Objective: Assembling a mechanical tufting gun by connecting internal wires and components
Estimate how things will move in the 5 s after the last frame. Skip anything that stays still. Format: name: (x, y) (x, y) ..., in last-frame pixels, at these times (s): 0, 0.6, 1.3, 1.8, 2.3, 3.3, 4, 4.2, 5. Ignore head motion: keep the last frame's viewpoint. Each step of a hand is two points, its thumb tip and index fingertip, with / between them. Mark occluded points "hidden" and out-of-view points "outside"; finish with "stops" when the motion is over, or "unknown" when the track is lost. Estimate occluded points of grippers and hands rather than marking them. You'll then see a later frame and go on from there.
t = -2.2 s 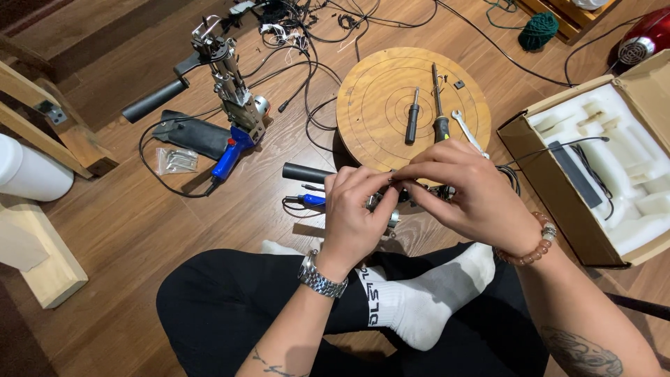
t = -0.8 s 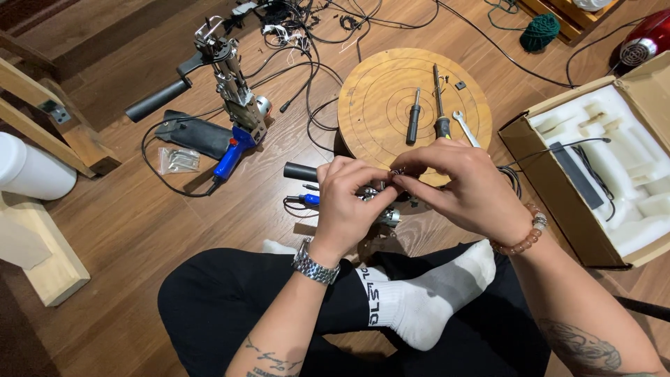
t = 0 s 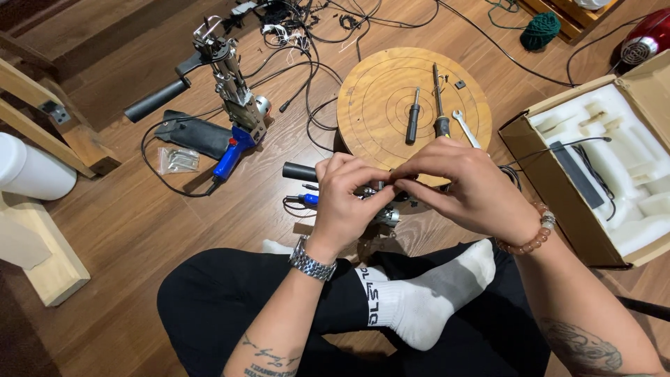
tufting gun with black side handle and blue grip: (373, 192) (372, 192) (371, 192) (373, 193) (376, 192) (388, 198) (381, 195) stops
left hand: (398, 189)/(393, 180) (395, 189)/(393, 184) (393, 189)/(390, 183) (381, 201)/(387, 168) (393, 201)/(396, 166) (403, 210)/(394, 174) (393, 205)/(400, 170) stops
right hand: (399, 189)/(392, 178) (395, 187)/(389, 174) (390, 189)/(384, 169) (382, 173)/(385, 162) (396, 184)/(392, 166) (416, 203)/(409, 193) (412, 204)/(402, 200) (414, 206)/(397, 198) (427, 200)/(408, 193)

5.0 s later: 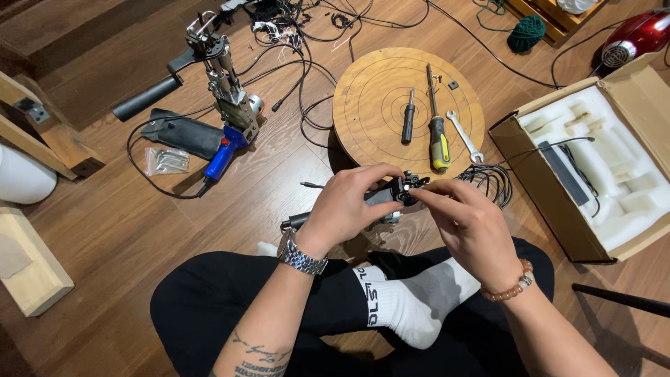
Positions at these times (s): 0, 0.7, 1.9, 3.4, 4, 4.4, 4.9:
tufting gun with black side handle and blue grip: (383, 195) (384, 196) (384, 198) (380, 204) stops
left hand: (397, 205)/(405, 173) (399, 208)/(402, 179) (417, 232)/(395, 232) (400, 223)/(382, 198) (407, 219)/(380, 206) (401, 220)/(381, 205) (400, 233)/(368, 201)
right hand: (432, 201)/(413, 194) (411, 199)/(422, 197) (416, 201)/(421, 200) (411, 203)/(428, 208) (414, 205)/(432, 215) stops

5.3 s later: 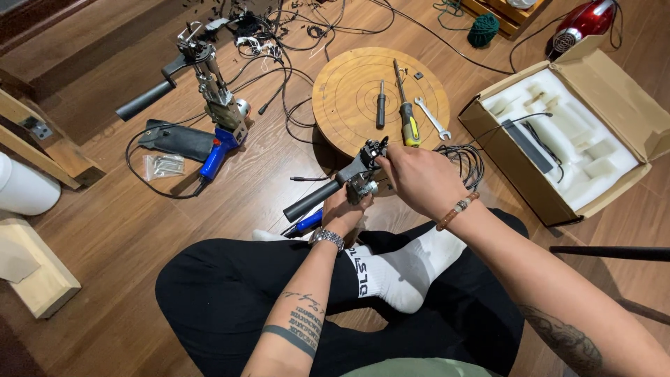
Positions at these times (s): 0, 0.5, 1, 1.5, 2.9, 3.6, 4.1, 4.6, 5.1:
tufting gun with black side handle and blue grip: (355, 175) (354, 174) (354, 175) (354, 173) (351, 173) (349, 170) (352, 149) (355, 146) (357, 144)
left hand: (369, 192)/(348, 176) (366, 193)/(348, 176) (366, 197)/(356, 188) (364, 187)/(347, 175) (368, 190)/(351, 179) (367, 192)/(339, 162) (375, 168)/(373, 151) (375, 157)/(371, 146) (375, 149)/(358, 122)
right hand: (382, 159)/(398, 170) (381, 161)/(396, 175) (379, 161)/(394, 173) (380, 163)/(395, 171) (388, 152)/(386, 153) (405, 150)/(404, 146) (390, 145)/(396, 152) (397, 132)/(398, 136) (428, 90)/(426, 87)

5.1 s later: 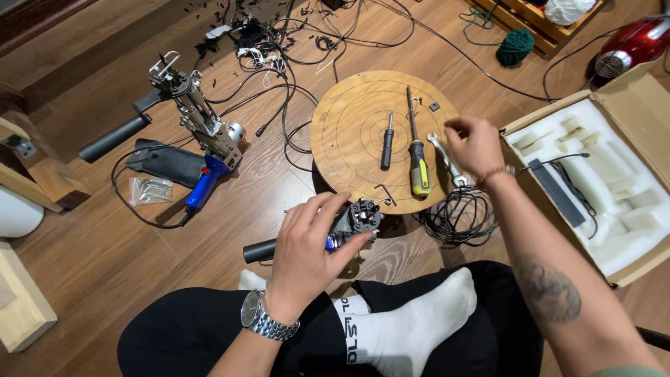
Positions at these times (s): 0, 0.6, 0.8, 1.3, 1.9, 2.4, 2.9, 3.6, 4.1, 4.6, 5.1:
small dark square plate: (434, 107) (434, 107) (434, 107) (434, 107) (434, 107) (434, 107) (434, 107) (434, 107) (436, 106) (411, 134) (367, 184)
bent metal wire foot: (418, 102) (415, 100) (419, 101) (415, 106) (409, 112) (407, 111) (402, 114) hidden hidden hidden hidden
left hand: (368, 234)/(349, 196) (358, 221)/(357, 200) (362, 224)/(356, 193) (369, 233)/(353, 196) (368, 233)/(352, 197) (368, 232)/(354, 196) (369, 234)/(353, 197) (369, 233)/(354, 196) (369, 234)/(353, 196) (375, 245)/(353, 191) (360, 218)/(339, 192)
right hand: (444, 133)/(442, 127) (416, 109)/(415, 104) (417, 115)/(418, 111) (415, 112)/(421, 111) (418, 101)/(418, 100) (417, 105)/(417, 104) (408, 98)/(413, 98) (449, 93)/(450, 99) (430, 108)/(437, 106) (428, 106)/(432, 107) (367, 186)/(358, 181)

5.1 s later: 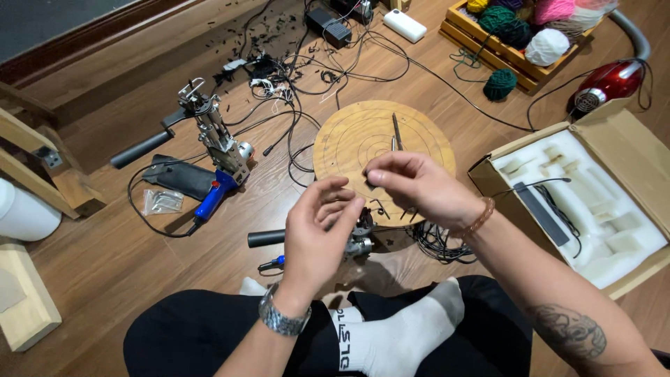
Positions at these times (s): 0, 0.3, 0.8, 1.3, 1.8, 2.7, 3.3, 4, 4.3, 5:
small dark square plate: (370, 178) (367, 210) (345, 222) hidden hidden hidden (319, 218) (333, 210) (338, 211) (345, 209)
bent metal wire foot: hidden hidden hidden (399, 230) (391, 241) (382, 235) (418, 182) (364, 204) stops
left hand: (363, 203)/(344, 181) (364, 221)/(353, 201) (340, 226)/(341, 212) (384, 245)/(386, 230) (385, 257)/(391, 252) (364, 249)/(372, 248) (325, 224)/(329, 210) (333, 220)/(337, 202) (339, 221)/(343, 202) (348, 220)/(348, 193)
right hand: (370, 178)/(362, 174) (380, 186)/(370, 182) (395, 187)/(383, 179) (396, 192)/(387, 189) (395, 204)/(388, 199) (387, 251)/(374, 228) (428, 196)/(422, 175) (378, 219)/(365, 196) (374, 219)/(363, 199) (370, 220)/(363, 201)

